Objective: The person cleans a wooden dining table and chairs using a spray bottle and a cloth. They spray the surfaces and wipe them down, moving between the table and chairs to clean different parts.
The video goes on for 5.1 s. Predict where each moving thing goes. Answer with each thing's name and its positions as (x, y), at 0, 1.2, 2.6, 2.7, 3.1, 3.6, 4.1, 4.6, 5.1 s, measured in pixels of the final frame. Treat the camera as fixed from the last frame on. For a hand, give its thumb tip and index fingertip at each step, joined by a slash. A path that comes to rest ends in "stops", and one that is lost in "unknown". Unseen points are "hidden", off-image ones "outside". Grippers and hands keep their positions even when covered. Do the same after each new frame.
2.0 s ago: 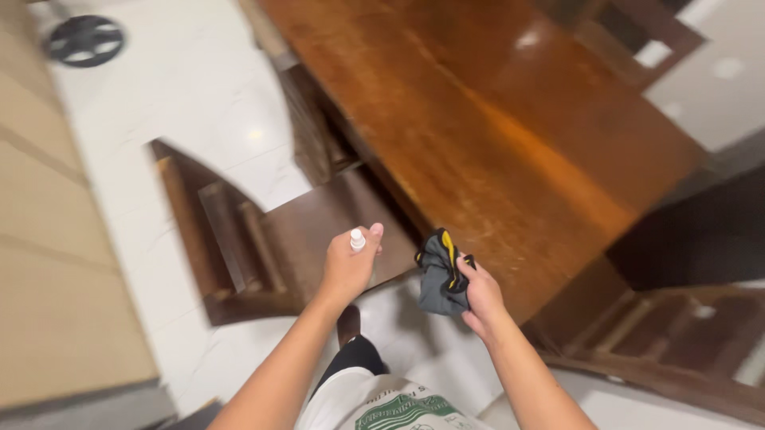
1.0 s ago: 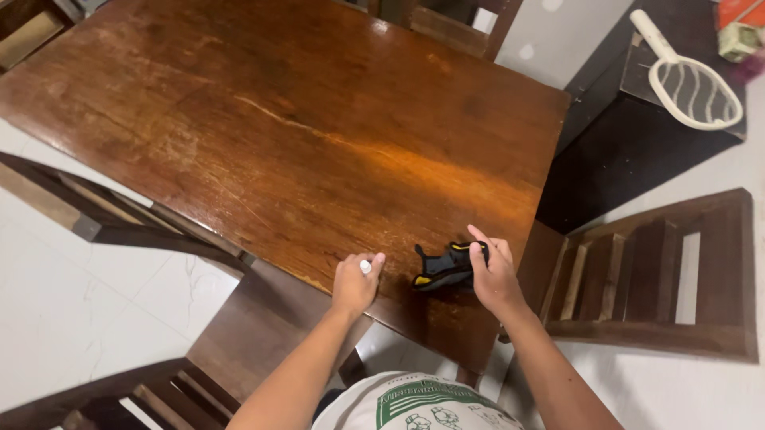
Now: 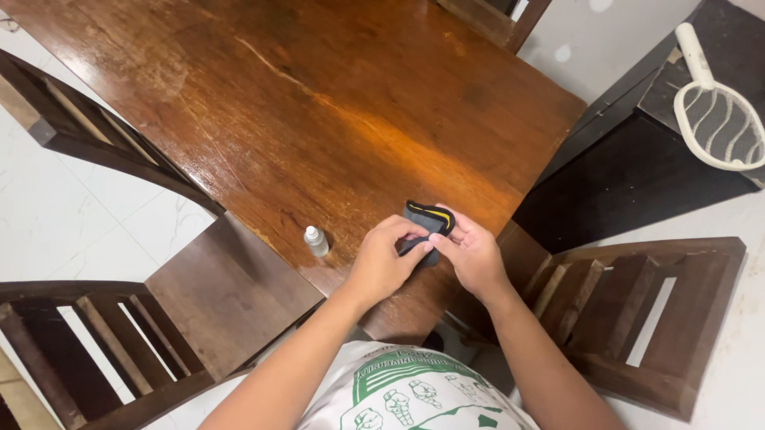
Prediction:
grey and yellow cloth: (424, 229) (436, 230) (412, 256) (412, 257) (423, 293) (408, 246) (412, 252) (416, 264) (416, 272)
left hand: (429, 246)/(423, 236) (375, 201)/(371, 200) (363, 281)/(357, 290) (361, 280)/(355, 290) (355, 244)/(347, 259) (358, 190)/(355, 194) (354, 269)/(353, 267) (361, 281)/(344, 280) (359, 289)/(348, 288)
right hand: (435, 236)/(434, 208) (506, 200)/(497, 195) (474, 304)/(476, 304) (476, 302)/(476, 302) (504, 264)/(502, 271) (468, 203)/(470, 202) (468, 283)/(467, 278) (375, 258)/(385, 252) (355, 263)/(360, 265)

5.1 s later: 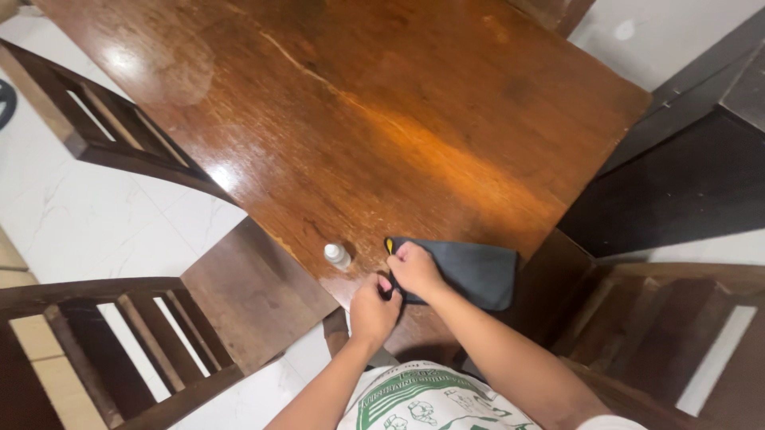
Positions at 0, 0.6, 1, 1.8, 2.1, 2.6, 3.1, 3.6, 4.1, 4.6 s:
small white spray bottle: (337, 257) (337, 257) (337, 257) (337, 257) (337, 257) (337, 257) (302, 195) (97, 264) outside outside
grey and yellow cloth: (458, 272) (486, 267) (489, 279) (377, 320) (321, 289) (348, 262) (359, 225) (275, 232) (177, 266) (161, 270)
wooden slat-back chair: (203, 320) (203, 320) (203, 320) (203, 320) (203, 320) (203, 320) (203, 320) (203, 320) (163, 276) (163, 291)
left hand: (397, 290)/(386, 289) (496, 304)/(488, 293) (470, 289)/(455, 279) (352, 323)/(341, 302) (316, 323)/(292, 286) (298, 247)/(275, 219) (307, 196)/(295, 195) (48, 250)/(101, 290) outside outside
right hand: (393, 258)/(398, 260) (515, 279)/(527, 267) (506, 288)/(514, 277) (392, 299)/(382, 288) (334, 289)/(317, 286) (362, 239)/(338, 241) (372, 199)/(351, 203) (280, 205)/(264, 213) (173, 242)/(170, 242) (155, 246)/(153, 243)

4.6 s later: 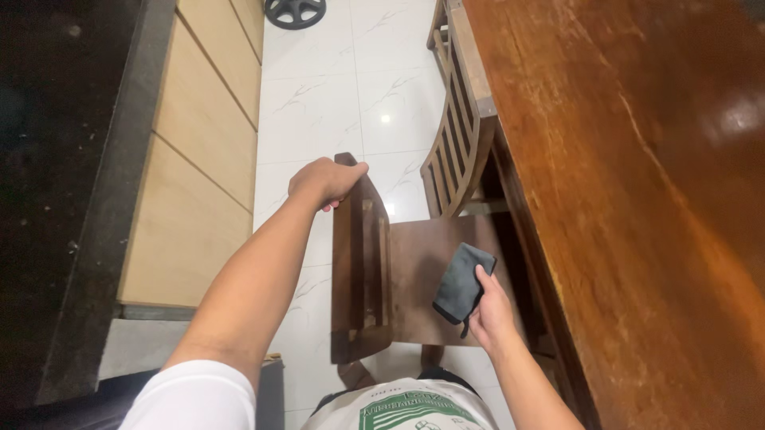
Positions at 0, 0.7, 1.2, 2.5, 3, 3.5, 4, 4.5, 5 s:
small white spray bottle: (309, 229) (293, 212) (314, 285) (298, 305) (298, 307) (304, 291) (313, 302) (316, 296) (318, 292)
grey and yellow cloth: (463, 283) (449, 202) (366, 159) (324, 289) (337, 167) (334, 297) (344, 207) (349, 299) (352, 236)
wooden slat-back chair: (392, 277) (394, 276) (390, 260) stops
left hand: (365, 169)/(340, 198) (363, 171)/(331, 190) (330, 249)/(332, 275) (310, 286)/(321, 292) (313, 290)/(319, 304) (318, 285)/(323, 296) (336, 293)/(322, 317) (334, 287)/(334, 303) (338, 289)/(328, 302)
right hand: (480, 266)/(468, 258) (453, 191)/(446, 184) (364, 174)/(371, 153) (332, 304)/(332, 264) (338, 182)/(337, 163) (343, 316)/(339, 279) (349, 221)/(346, 196) (359, 312)/(350, 284) (358, 247)/(353, 222)

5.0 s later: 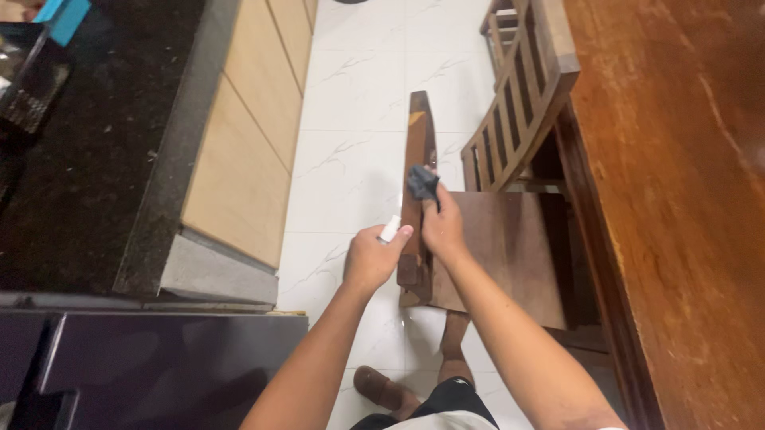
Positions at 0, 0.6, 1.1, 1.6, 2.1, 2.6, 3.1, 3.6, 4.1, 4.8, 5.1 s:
small white spray bottle: (387, 234) (465, 255) (454, 274) (446, 286) (432, 309) (438, 248) (455, 190) (475, 116) (417, 94) (410, 93) (405, 109)
grey and yellow cloth: (422, 184) (502, 258) (535, 241) (544, 231) (529, 247) (529, 239) (548, 223) (531, 188) (443, 119) (433, 146) (429, 237)
left hand: (409, 229)/(396, 245) (489, 238)/(463, 269) (459, 219)/(471, 253) (443, 268)/(461, 291) (430, 290)/(444, 315) (434, 228)/(450, 253) (455, 171)/(465, 198) (495, 104)/(475, 137) (441, 92)/(419, 93) (433, 88)/(417, 97) (429, 106)/(413, 113)
right hand: (427, 194)/(423, 171) (505, 259)/(503, 239) (541, 240)/(529, 225) (551, 229)/(535, 218) (533, 244)/(519, 233) (533, 236)/(520, 225) (553, 220)/(538, 209) (535, 188)/(524, 178) (442, 131)/(443, 117) (440, 158)/(431, 137) (439, 254)/(420, 234)

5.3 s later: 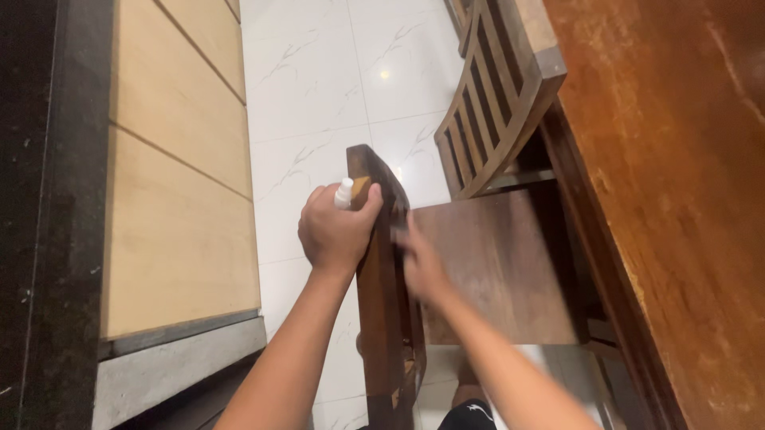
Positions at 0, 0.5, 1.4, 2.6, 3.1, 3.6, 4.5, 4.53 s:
small white spray bottle: (343, 196) (346, 201) (359, 351) (337, 162) (334, 162) (326, 154) (482, 201) (482, 204)
grey and yellow cloth: (399, 232) (415, 352) (433, 351) (391, 143) (397, 154) (407, 166) (512, 213) (514, 213)
left hand: (375, 189)/(356, 200) (381, 195)/(356, 201) (403, 338)/(371, 341) (374, 149)/(355, 142) (369, 149)/(350, 139) (360, 142)/(348, 139) (490, 175)/(489, 221) (484, 182)/(486, 224)
right hand: (415, 257)/(406, 222) (431, 366)/(408, 348) (436, 361)/(431, 331) (399, 154)/(385, 137) (409, 160)/(395, 154) (413, 176)/(404, 171) (517, 203)/(505, 196) (519, 204)/(507, 197)

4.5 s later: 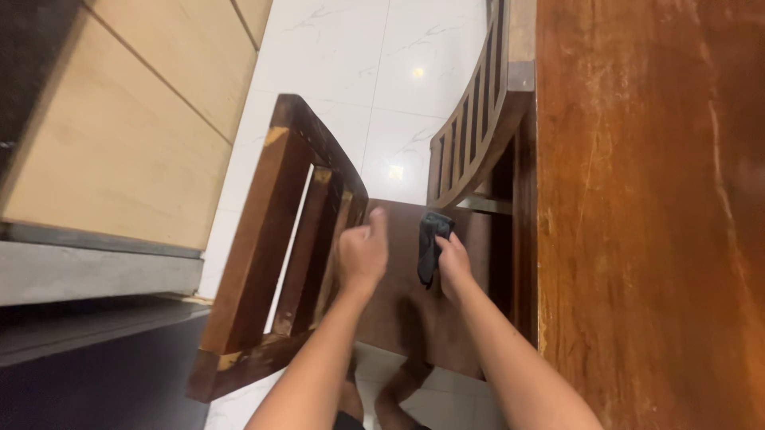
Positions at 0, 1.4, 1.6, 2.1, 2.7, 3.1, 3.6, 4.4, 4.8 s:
small white spray bottle: (369, 232) (374, 316) (369, 341) (345, 366) (316, 395) (320, 424) (331, 403) outside outside
grey and yellow cloth: (432, 245) (411, 219) (365, 203) (332, 291) (337, 231) (331, 326) (369, 338) (342, 380) (346, 378)
left hand: (379, 210)/(376, 252) (340, 259)/(364, 280) (334, 280)/(359, 302) (325, 333)/(345, 348) (302, 372)/(322, 395) (306, 375)/(322, 400) (338, 385)/(340, 405) (314, 408)/(328, 423) (282, 399)/(302, 407)
right hand: (438, 236)/(430, 226) (415, 225)/(415, 210) (372, 217)/(369, 196) (337, 317)/(318, 290) (344, 241)/(329, 226) (341, 345)/(322, 322) (385, 340)/(378, 320) (354, 403)/(348, 373) (349, 391)/(344, 379)

